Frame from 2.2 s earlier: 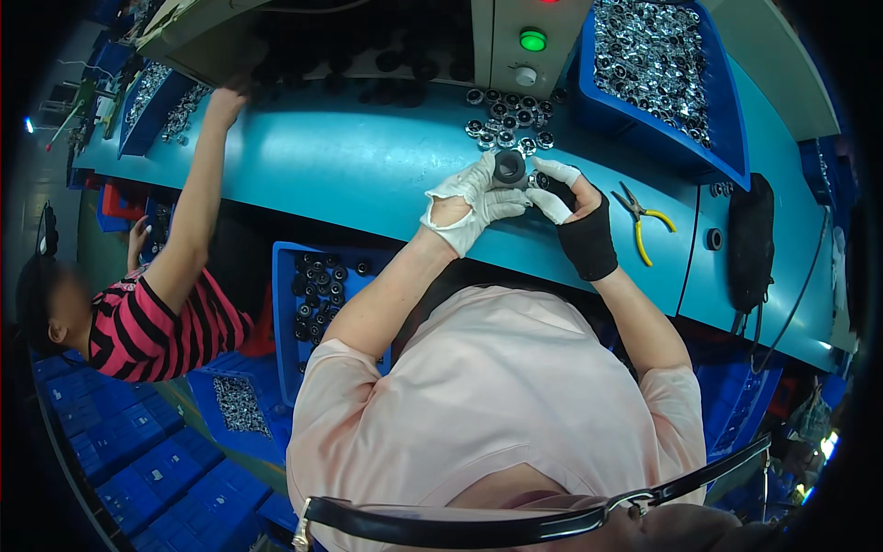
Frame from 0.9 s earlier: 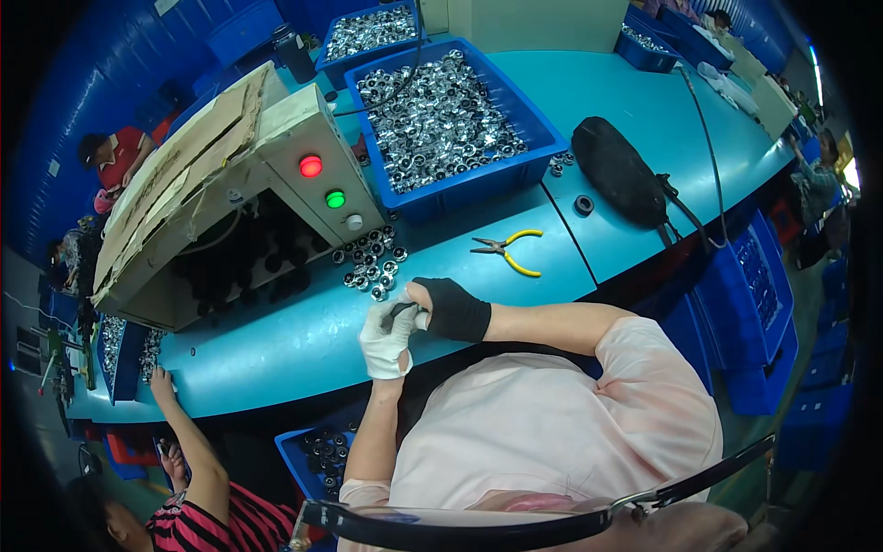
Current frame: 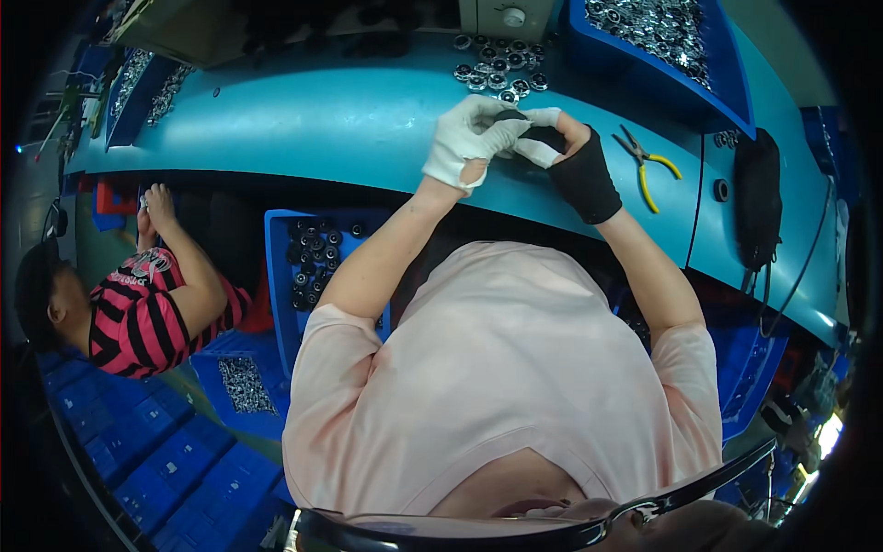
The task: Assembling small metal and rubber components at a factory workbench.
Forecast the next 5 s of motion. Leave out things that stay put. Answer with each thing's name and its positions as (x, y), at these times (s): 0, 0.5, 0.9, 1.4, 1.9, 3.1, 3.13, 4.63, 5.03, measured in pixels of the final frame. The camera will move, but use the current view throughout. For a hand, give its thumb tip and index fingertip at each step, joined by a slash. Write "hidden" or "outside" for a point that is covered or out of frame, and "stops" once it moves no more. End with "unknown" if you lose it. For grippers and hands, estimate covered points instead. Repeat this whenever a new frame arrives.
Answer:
black rubber ring: (508, 121) (512, 123) (406, 178) hidden hidden hidden hidden hidden hidden
left hand: (519, 125)/(512, 111) (500, 107)/(504, 104) (413, 195)/(416, 176) (388, 76)/(393, 65) outside outside (393, 4)/outside (508, 131)/(501, 108) (505, 130)/(500, 111)
right hand: (519, 145)/(520, 121) (516, 141)/(518, 115) (537, 127)/(533, 94) (544, 104)/(543, 88) (538, 117)/(531, 95) (542, 124)/(539, 95) (541, 125)/(539, 99) (531, 145)/(532, 114) (531, 145)/(532, 117)

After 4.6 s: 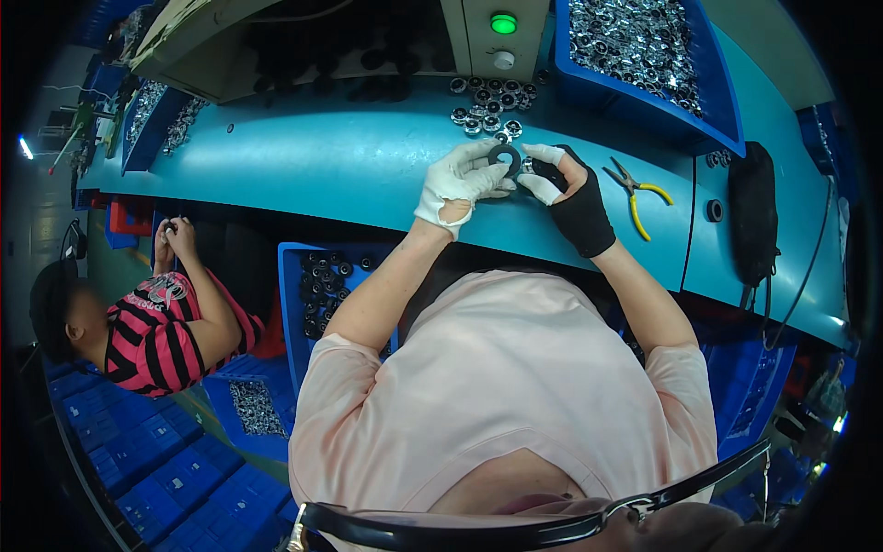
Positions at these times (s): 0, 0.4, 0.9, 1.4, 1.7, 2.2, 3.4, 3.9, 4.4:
black rubber ring: (505, 160) (507, 162) (507, 161) (481, 167) (488, 170) (513, 163) (520, 180) (500, 169) (508, 168)
left hand: (503, 169)/(498, 145) (500, 168)/(497, 148) (501, 167)/(496, 149) (474, 163)/(512, 155) (485, 165)/(521, 159) (502, 161)/(502, 145) (505, 179)/(506, 173) (501, 169)/(494, 151) (490, 169)/(488, 147)
right hand: (526, 181)/(526, 151) (526, 181)/(526, 154) (525, 181)/(528, 154) (524, 185)/(526, 154) (527, 185)/(528, 154) (515, 180)/(518, 149) (508, 192)/(514, 172) (500, 193)/(493, 153) (496, 187)/(494, 154)

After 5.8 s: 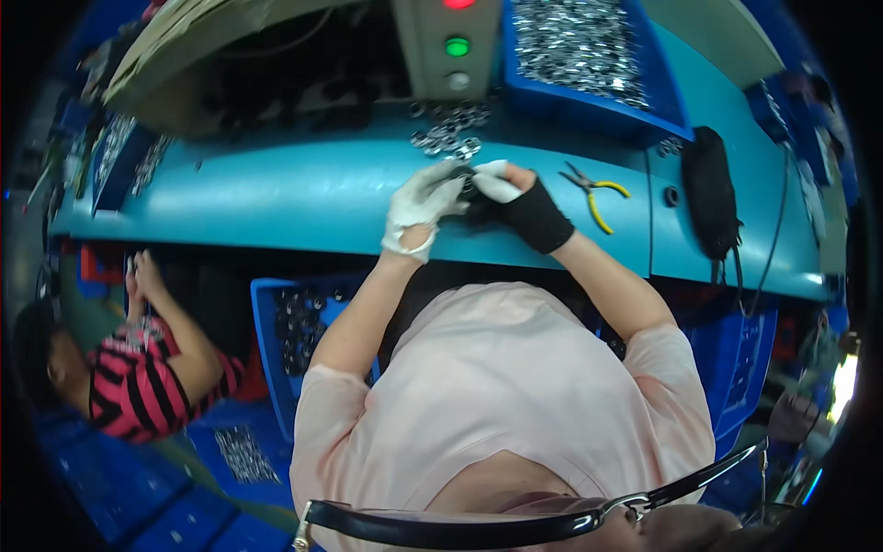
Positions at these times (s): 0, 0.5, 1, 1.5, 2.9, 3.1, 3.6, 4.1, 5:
black rubber ring: (468, 185) (463, 183) (464, 189) (451, 196) hidden hidden hidden hidden hidden
black rubber ring: hidden hidden hidden hidden hidden hidden (330, 38) (413, 149) (455, 169)
shiny metal insert: hidden hidden hidden hidden hidden hidden hidden (509, 150) (484, 174)
left hand: (455, 182)/(453, 165) (446, 179)/(452, 166) (449, 181)/(457, 168) (436, 187)/(439, 175) (335, 32)/(329, 21) (335, 29)/(330, 19) (350, 37)/(347, 25) (398, 141)/(408, 134) (441, 165)/(449, 158)
right hand: (482, 181)/(471, 180) (484, 175)/(469, 183) (469, 190)/(466, 174) (460, 219)/(452, 188) (481, 146)/(474, 133) (481, 150)/(477, 134) (489, 148)/(487, 134) (501, 165)/(507, 139) (484, 187)/(480, 160)

